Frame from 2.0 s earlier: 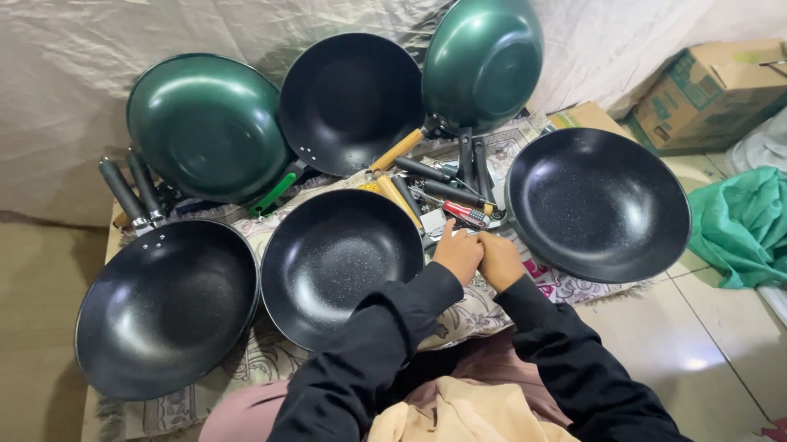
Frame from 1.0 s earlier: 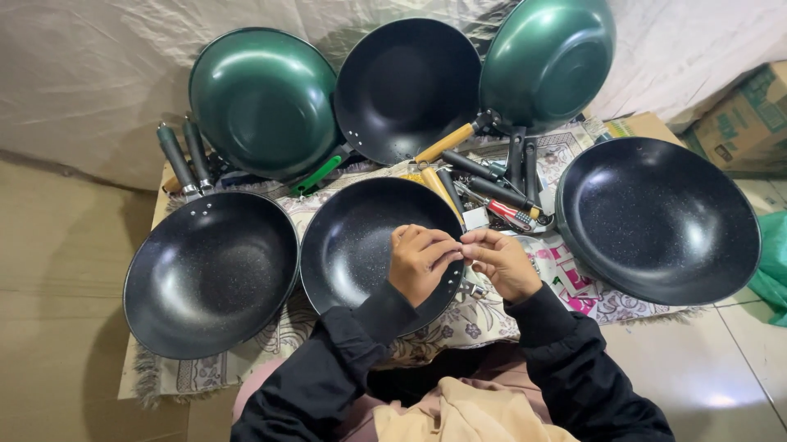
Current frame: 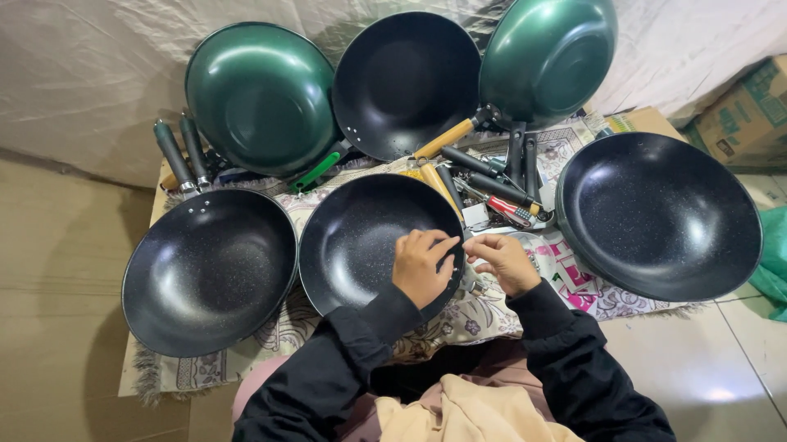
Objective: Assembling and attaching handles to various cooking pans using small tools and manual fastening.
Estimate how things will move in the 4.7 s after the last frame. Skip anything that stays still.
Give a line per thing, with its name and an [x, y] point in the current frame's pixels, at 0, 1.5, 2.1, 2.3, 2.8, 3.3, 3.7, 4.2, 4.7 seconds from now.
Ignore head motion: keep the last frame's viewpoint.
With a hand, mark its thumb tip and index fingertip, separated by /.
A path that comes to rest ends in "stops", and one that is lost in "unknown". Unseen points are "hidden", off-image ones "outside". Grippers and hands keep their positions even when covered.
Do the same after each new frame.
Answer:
green wok with black speckled interior and metal bracket: [379, 250] [391, 234] [399, 236] stops
small metal nut: [464, 244] [446, 224] [430, 224] [429, 224] hidden hidden hidden hidden hidden
left hand: [452, 254]/[459, 242] [424, 247]/[427, 227] [412, 247]/[417, 229] [412, 248]/[418, 231] [413, 251]/[420, 234] stops
right hand: [465, 246]/[464, 246] [448, 225]/[452, 218] [427, 225]/[426, 216] [427, 226]/[425, 217] [429, 230]/[430, 219] [432, 230]/[433, 222] [435, 228]/[432, 226] stops

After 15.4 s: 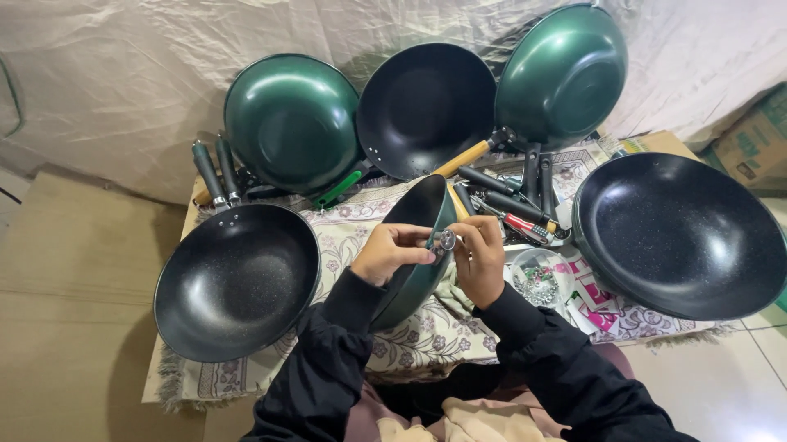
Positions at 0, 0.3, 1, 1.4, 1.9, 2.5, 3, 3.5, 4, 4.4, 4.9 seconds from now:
green wok with black speckled interior and metal bracket: [407, 250] [407, 252] [415, 260] [408, 262] [400, 266] stops
left hand: [435, 260]/[436, 231] [446, 263]/[445, 234] [483, 297]/[490, 273] [486, 301]/[485, 280] [489, 285]/[478, 256] [539, 273]/[538, 275] [539, 273]/[536, 275] [520, 274]/[518, 270] [462, 263]/[458, 266] [463, 257]/[462, 261] [467, 265]/[463, 269]
right hand: [452, 234]/[446, 229] [464, 237]/[455, 233] [496, 268]/[495, 252] [484, 272]/[484, 259] [508, 262]/[508, 248] [547, 277]/[546, 278] [545, 274]/[545, 278] [525, 270]/[534, 268] [468, 266]/[464, 260] [466, 260]/[469, 257] [470, 266]/[472, 263]

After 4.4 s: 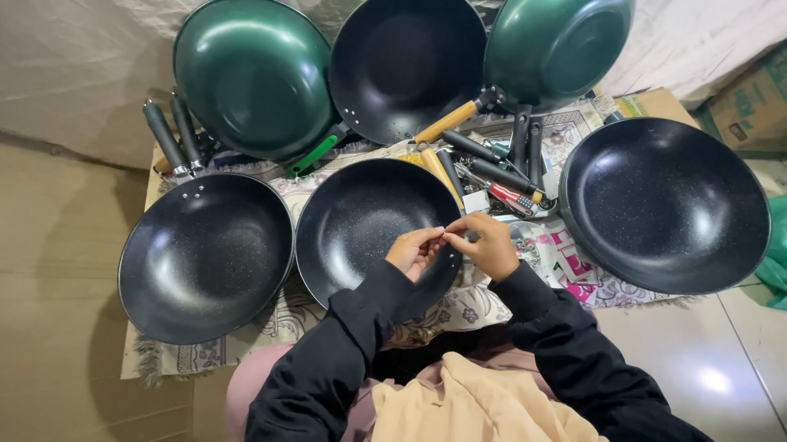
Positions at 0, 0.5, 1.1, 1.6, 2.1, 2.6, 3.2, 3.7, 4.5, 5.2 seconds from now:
small silver screw: [444, 233] [447, 239] [451, 255] [453, 254] [454, 254] hidden hidden hidden hidden hidden
left hand: [443, 230]/[443, 234] [447, 239]/[444, 242] [449, 262]/[446, 260] [452, 264]/[449, 261] [452, 264]/[450, 260] [446, 257]/[447, 252] [515, 252]/[518, 253] [514, 256]/[517, 252] [512, 253]/[515, 251] [519, 240]/[528, 233]
right hand: [446, 234]/[449, 231] [450, 241]/[453, 238] [462, 246]/[468, 235] [462, 250]/[468, 253] [461, 253]/[468, 256] [508, 236]/[512, 232] [529, 248]/[529, 249] [524, 246]/[530, 251] [522, 252]/[521, 253] [522, 233]/[528, 235]

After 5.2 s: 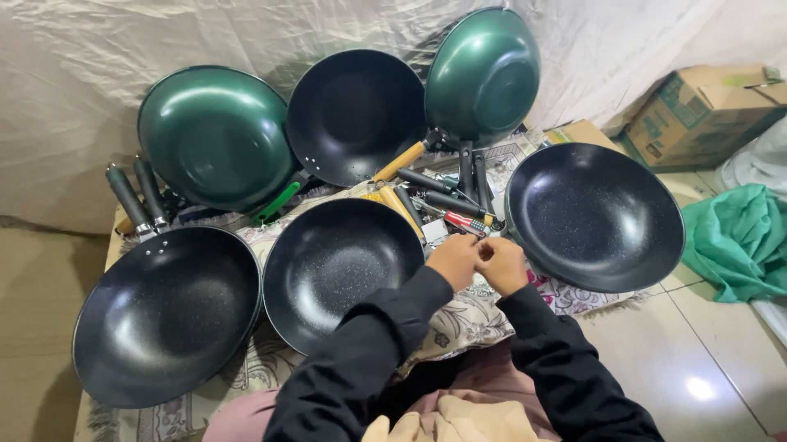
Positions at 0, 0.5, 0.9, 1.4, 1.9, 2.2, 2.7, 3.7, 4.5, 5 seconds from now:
green wok with black speckled interior and metal bracket: [343, 275] [343, 275] [343, 275] [343, 275] [344, 275] [342, 275] [343, 277] [358, 257] stops
small metal nut: hidden [421, 254] [401, 248] [411, 251] [418, 269] [419, 265] [421, 262] [396, 233] [372, 243] [372, 247]
left hand: [470, 260]/[477, 253] [415, 258]/[415, 254] [399, 246]/[398, 248] [410, 256]/[407, 252] [424, 305]/[412, 296] [428, 308]/[407, 305] [416, 302]/[410, 300] [365, 255]/[369, 248] [371, 256]/[373, 253] [371, 258]/[374, 255]
right hand: [473, 254]/[479, 255] [420, 258]/[423, 253] [402, 256]/[405, 243] [411, 254]/[414, 246] [420, 270]/[422, 266] [421, 266]/[422, 263] [421, 263]/[422, 259] [399, 233]/[398, 227] [373, 247]/[378, 245] [376, 250]/[380, 244]

